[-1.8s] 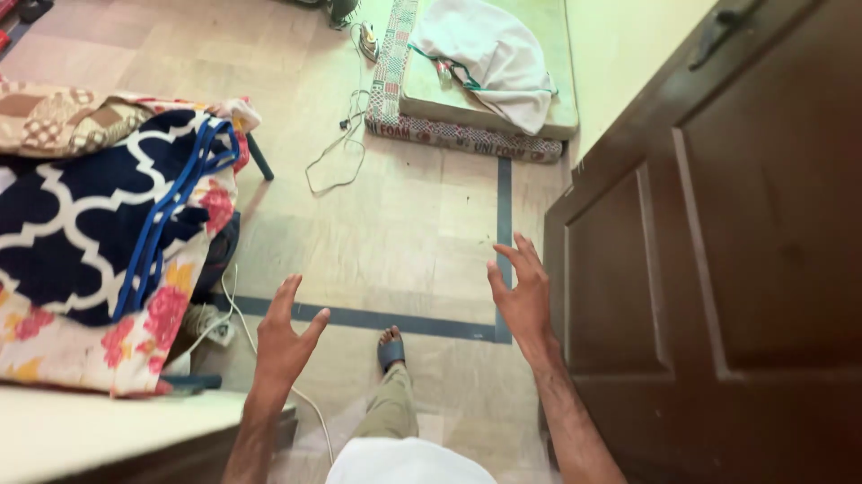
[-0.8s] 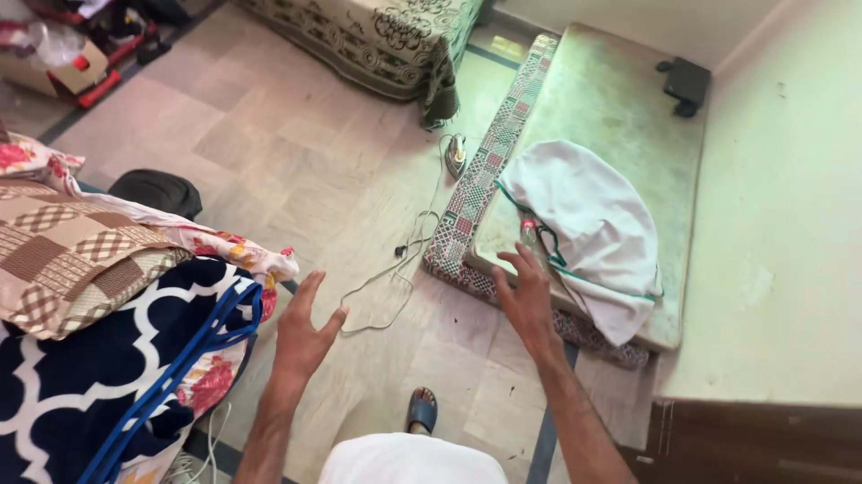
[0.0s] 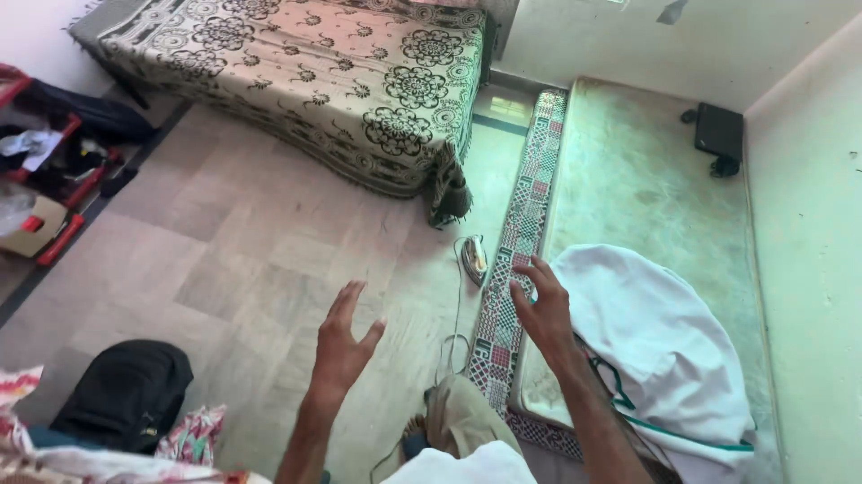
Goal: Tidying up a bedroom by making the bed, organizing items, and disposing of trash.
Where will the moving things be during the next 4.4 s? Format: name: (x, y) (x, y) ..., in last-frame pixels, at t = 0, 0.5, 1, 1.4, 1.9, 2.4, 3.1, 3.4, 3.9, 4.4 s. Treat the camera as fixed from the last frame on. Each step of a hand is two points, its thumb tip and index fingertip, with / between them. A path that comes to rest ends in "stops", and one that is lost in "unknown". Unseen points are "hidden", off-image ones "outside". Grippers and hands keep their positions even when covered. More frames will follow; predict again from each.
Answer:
cream and dark green floral bedsheet: (307, 70) (307, 70) (307, 70) (307, 70) (307, 70) (307, 70) (307, 70) (407, 55) stops
left hand: (379, 318)/(358, 278) (378, 138)/(360, 108) (417, 53)/(405, 36) (456, 0)/outside outside outside (461, 61)/(449, 62) (457, 82)/(451, 80) (461, 82)/(458, 81) (465, 66)/(462, 68)
right hand: (512, 280)/(515, 264) (479, 108)/(482, 98) (505, 19)/(508, 14) outside outside outside (473, 26)/(466, 28) (471, 47)/(461, 50) (472, 38)/(467, 43) (471, 17)/(469, 15)

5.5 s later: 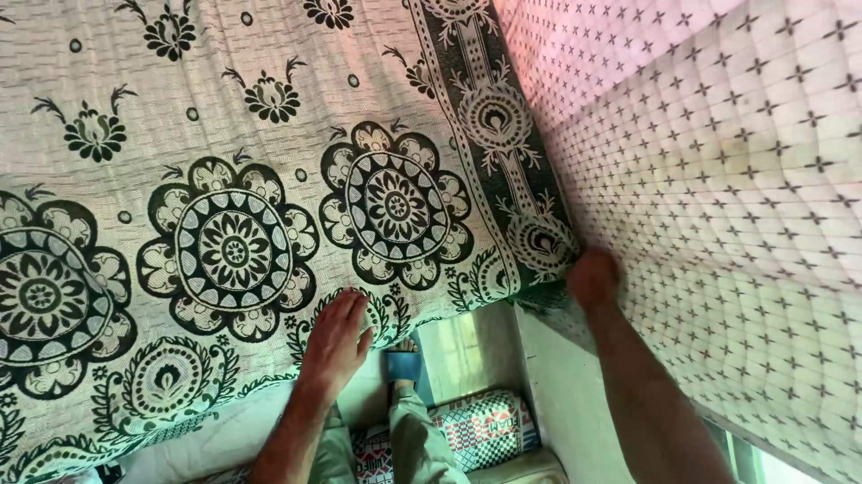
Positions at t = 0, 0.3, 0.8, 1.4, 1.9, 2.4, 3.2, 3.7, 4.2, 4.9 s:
cream and dark green floral bedsheet: (269, 195) (269, 195) (286, 194) (270, 163) (265, 136) (258, 133) (233, 133) (222, 148) (153, 25) (153, 25)
left hand: (373, 328)/(364, 297) (375, 326)/(362, 290) (369, 291)/(361, 269) (382, 229)/(367, 189) (331, 218)/(319, 178) (338, 180)/(316, 146) (318, 200)/(297, 168) (296, 326)/(281, 293) (105, 437)/(28, 362) unknown
right hand: (552, 288)/(555, 276) (545, 263)/(547, 256) (537, 204)/(538, 200) (518, 170)/(524, 139) (494, 120)/(504, 84) (504, 119)/(511, 114) (466, 111)/(493, 74) (516, 288)/(535, 253) (292, 345)/(312, 282) unknown

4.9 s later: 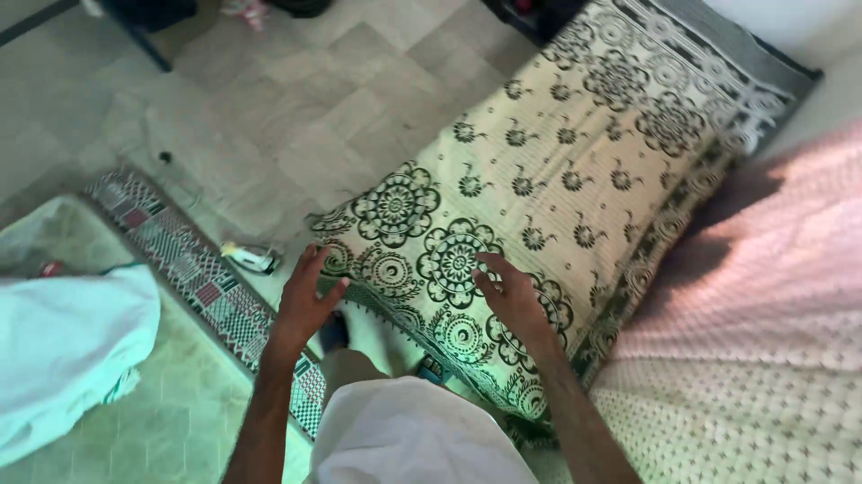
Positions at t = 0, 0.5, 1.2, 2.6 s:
left hand: (346, 281)/(325, 246) (229, 243)/(213, 216) (150, 114)/(143, 87) outside
right hand: (475, 273)/(477, 257) (348, 205)/(353, 194) (306, 140)/(312, 133) outside

